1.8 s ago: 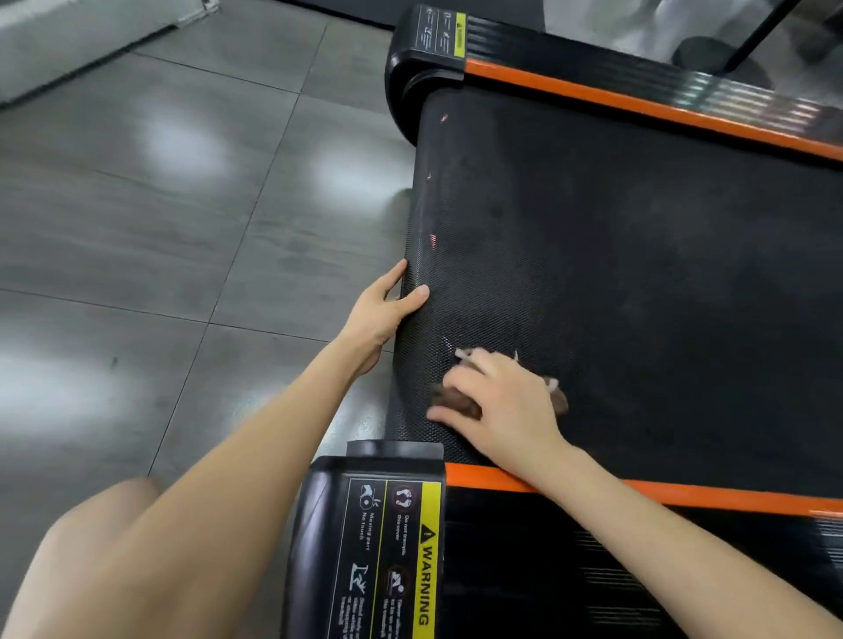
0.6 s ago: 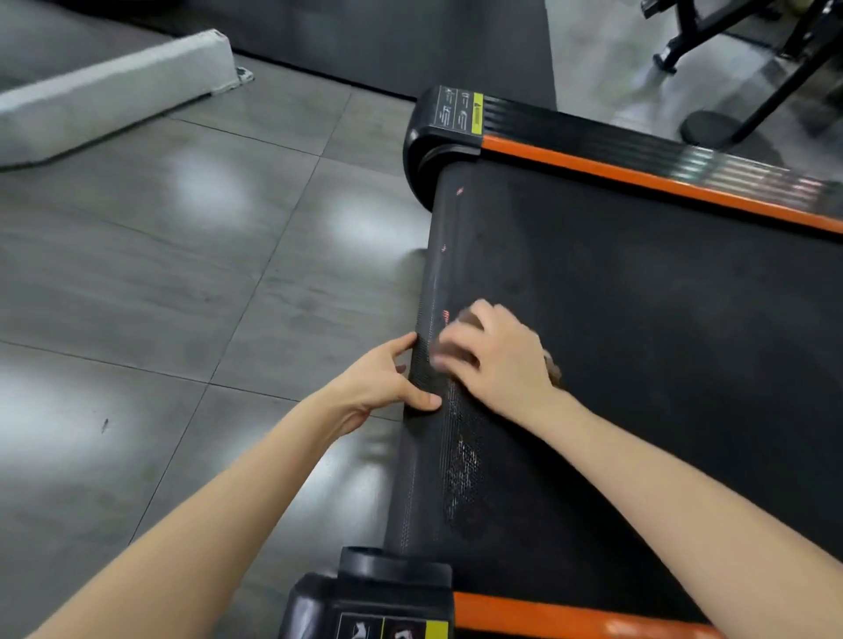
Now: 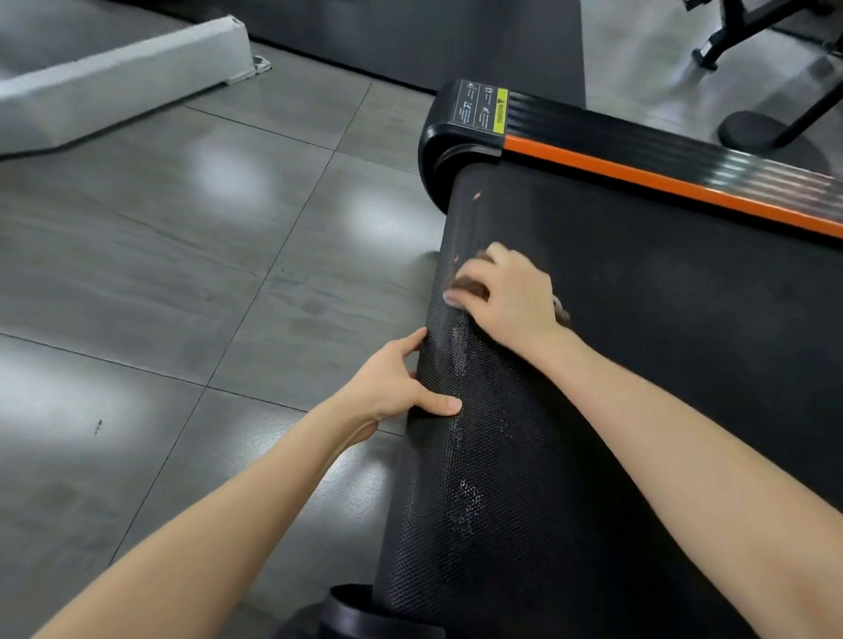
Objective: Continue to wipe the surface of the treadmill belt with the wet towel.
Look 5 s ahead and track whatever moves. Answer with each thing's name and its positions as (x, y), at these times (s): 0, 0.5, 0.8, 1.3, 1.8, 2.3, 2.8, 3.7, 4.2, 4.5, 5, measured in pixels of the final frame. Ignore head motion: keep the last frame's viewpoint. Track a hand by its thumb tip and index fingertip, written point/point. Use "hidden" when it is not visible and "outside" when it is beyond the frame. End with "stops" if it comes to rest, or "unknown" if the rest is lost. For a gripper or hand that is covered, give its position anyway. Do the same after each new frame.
brown towel: (501, 291) (499, 277) (506, 325) (495, 269) (516, 267) (534, 187) (517, 182) (521, 181) (513, 171) (522, 193) (519, 408)
left hand: (463, 421)/(431, 333) (465, 420)/(432, 334) (475, 419)/(430, 331) (493, 338)/(447, 300) (489, 339)/(441, 298) (506, 274)/(448, 243) (494, 273)/(444, 242) (495, 272)/(442, 241) (500, 272)/(445, 241) (503, 274)/(449, 249) (410, 300)/(425, 279)
right hand: (442, 298)/(455, 289) (441, 272)/(453, 263) (443, 326)/(457, 319) (436, 273)/(445, 263) (465, 268)/(475, 265) (495, 165)/(506, 160) (466, 172)/(475, 171) (473, 185)/(487, 181) (470, 162)/(481, 158) (473, 179)/(481, 179) (461, 416)/(469, 408)

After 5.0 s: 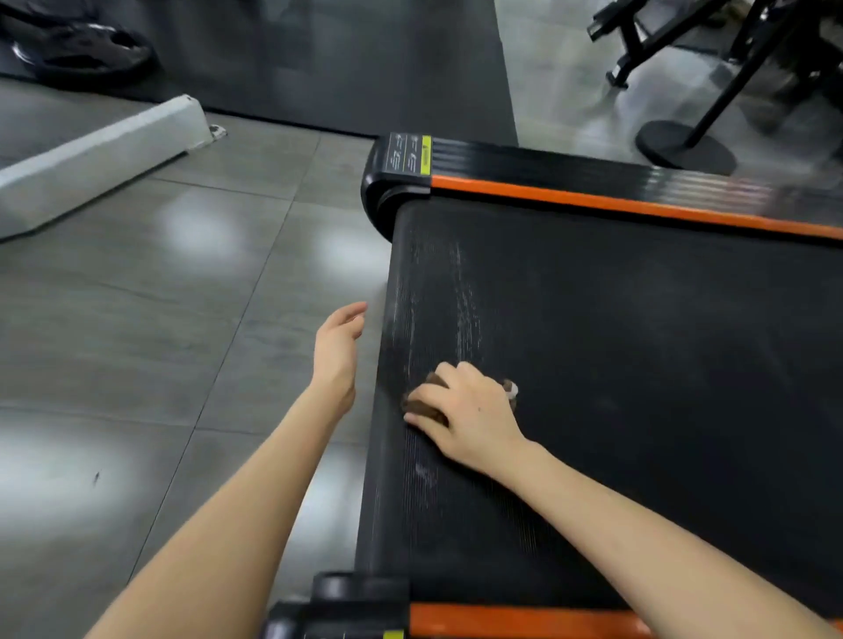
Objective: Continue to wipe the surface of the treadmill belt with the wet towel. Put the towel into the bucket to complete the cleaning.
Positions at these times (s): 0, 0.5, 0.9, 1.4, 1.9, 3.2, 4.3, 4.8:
brown towel: (456, 399) (491, 496) (451, 496) (451, 492) (492, 570) hidden hidden hidden
left hand: (359, 324)/(370, 305) (505, 433)/(510, 418) (477, 538)/(490, 524) (487, 511)/(488, 505) (485, 465)/(511, 446) unknown
right hand: (407, 412)/(418, 406) (556, 392)/(539, 375) (566, 446)/(554, 421) (569, 448)/(554, 421) (491, 528)/(508, 435) unknown

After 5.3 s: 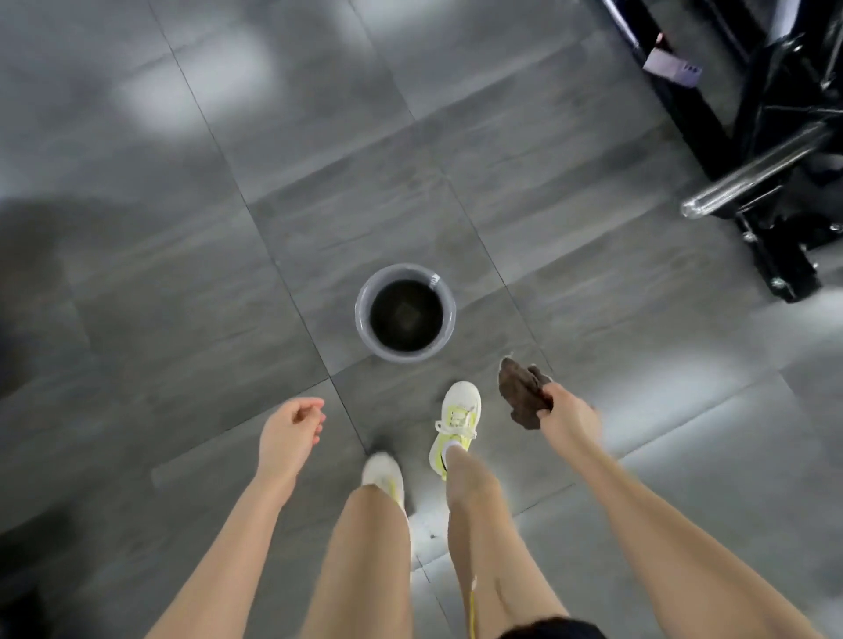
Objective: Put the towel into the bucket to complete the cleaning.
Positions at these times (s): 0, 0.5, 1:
brown towel: (524, 391) (452, 320) (439, 314)
left hand: (312, 413)/(325, 403) (366, 321)/(362, 313) (360, 318)/(352, 307)
right hand: (547, 410)/(540, 395) (462, 332)/(460, 322) (442, 326)/(444, 315)

